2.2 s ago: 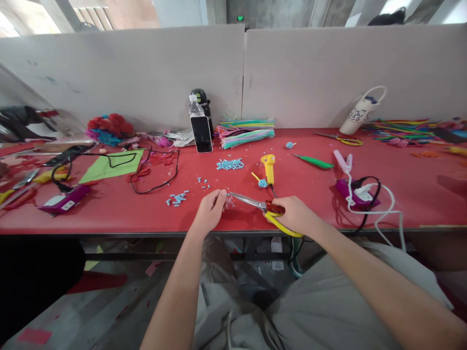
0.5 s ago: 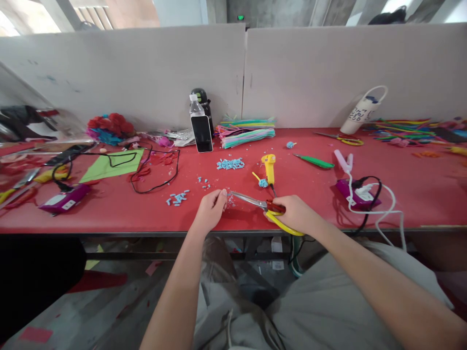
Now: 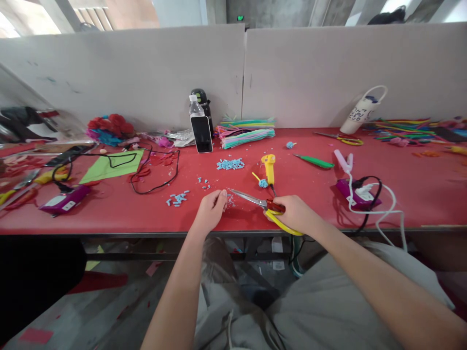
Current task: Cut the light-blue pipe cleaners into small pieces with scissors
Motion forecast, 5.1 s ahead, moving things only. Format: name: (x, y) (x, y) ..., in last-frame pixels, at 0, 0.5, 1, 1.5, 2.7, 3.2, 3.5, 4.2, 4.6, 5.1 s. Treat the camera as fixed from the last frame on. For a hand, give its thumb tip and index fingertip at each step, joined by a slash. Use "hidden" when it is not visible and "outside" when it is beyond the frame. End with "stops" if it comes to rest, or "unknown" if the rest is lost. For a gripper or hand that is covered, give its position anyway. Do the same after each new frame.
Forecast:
yellow and red handled scissors: (267, 206) (266, 207) (267, 207) (266, 208) (267, 208) (267, 207) (267, 208) (266, 206) (265, 206) (273, 193)
light-blue pipe cleaner piece: (227, 194) (227, 194) (227, 194) (227, 194) (228, 194) (227, 194) (228, 194) (185, 194) hidden hidden
left hand: (226, 192)/(225, 207) (226, 193)/(225, 207) (226, 193)/(225, 205) (226, 193)/(226, 204) (226, 193)/(226, 204) (227, 193)/(227, 203) (226, 194)/(227, 204) (184, 196)/(186, 199) (176, 181)/(177, 179) (223, 165)/(225, 163)
right hand: (269, 213)/(277, 216) (268, 212)/(275, 215) (268, 214)/(277, 216) (268, 213)/(274, 215) (269, 214)/(276, 216) (269, 213)/(276, 216) (269, 214)/(276, 216) (269, 212)/(274, 214) (268, 213)/(275, 215) (273, 201)/(283, 207)

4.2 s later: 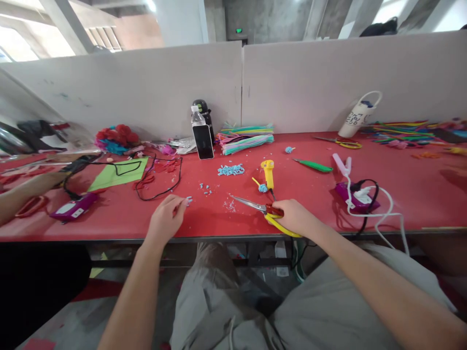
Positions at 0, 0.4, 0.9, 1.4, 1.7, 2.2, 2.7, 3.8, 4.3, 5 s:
yellow and red handled scissors: (266, 210) (266, 211) (273, 197) (275, 197) (275, 197) (270, 203) (267, 207) stops
left hand: (188, 202)/(189, 205) (180, 188)/(180, 185) (224, 171)/(226, 169) (228, 173)/(228, 172) (226, 169)/(226, 169) (227, 195)/(226, 197) (222, 193)/(222, 207) (228, 195)/(228, 207) stops
right hand: (269, 216)/(275, 218) (269, 217)/(276, 219) (273, 206)/(283, 211) (274, 203)/(286, 209) (274, 203)/(286, 209) (268, 211)/(281, 213) (265, 216)/(277, 217) (268, 216)/(277, 218) stops

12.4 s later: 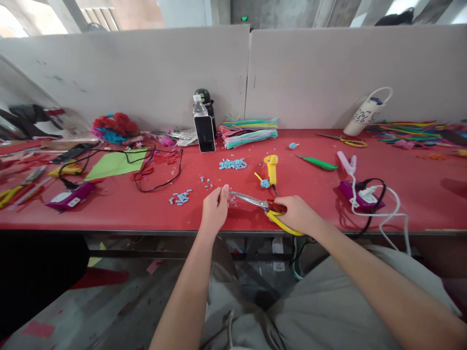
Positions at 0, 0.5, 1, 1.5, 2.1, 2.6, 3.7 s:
light-blue pipe cleaner piece: (230, 190) (229, 190) (230, 190) (228, 189) (228, 190) (227, 189) (183, 190)
left hand: (227, 188)/(227, 203) (227, 188)/(227, 203) (228, 188)/(228, 203) (227, 188)/(226, 204) (227, 188)/(226, 205) (226, 189)/(223, 206) (183, 191)/(182, 196)

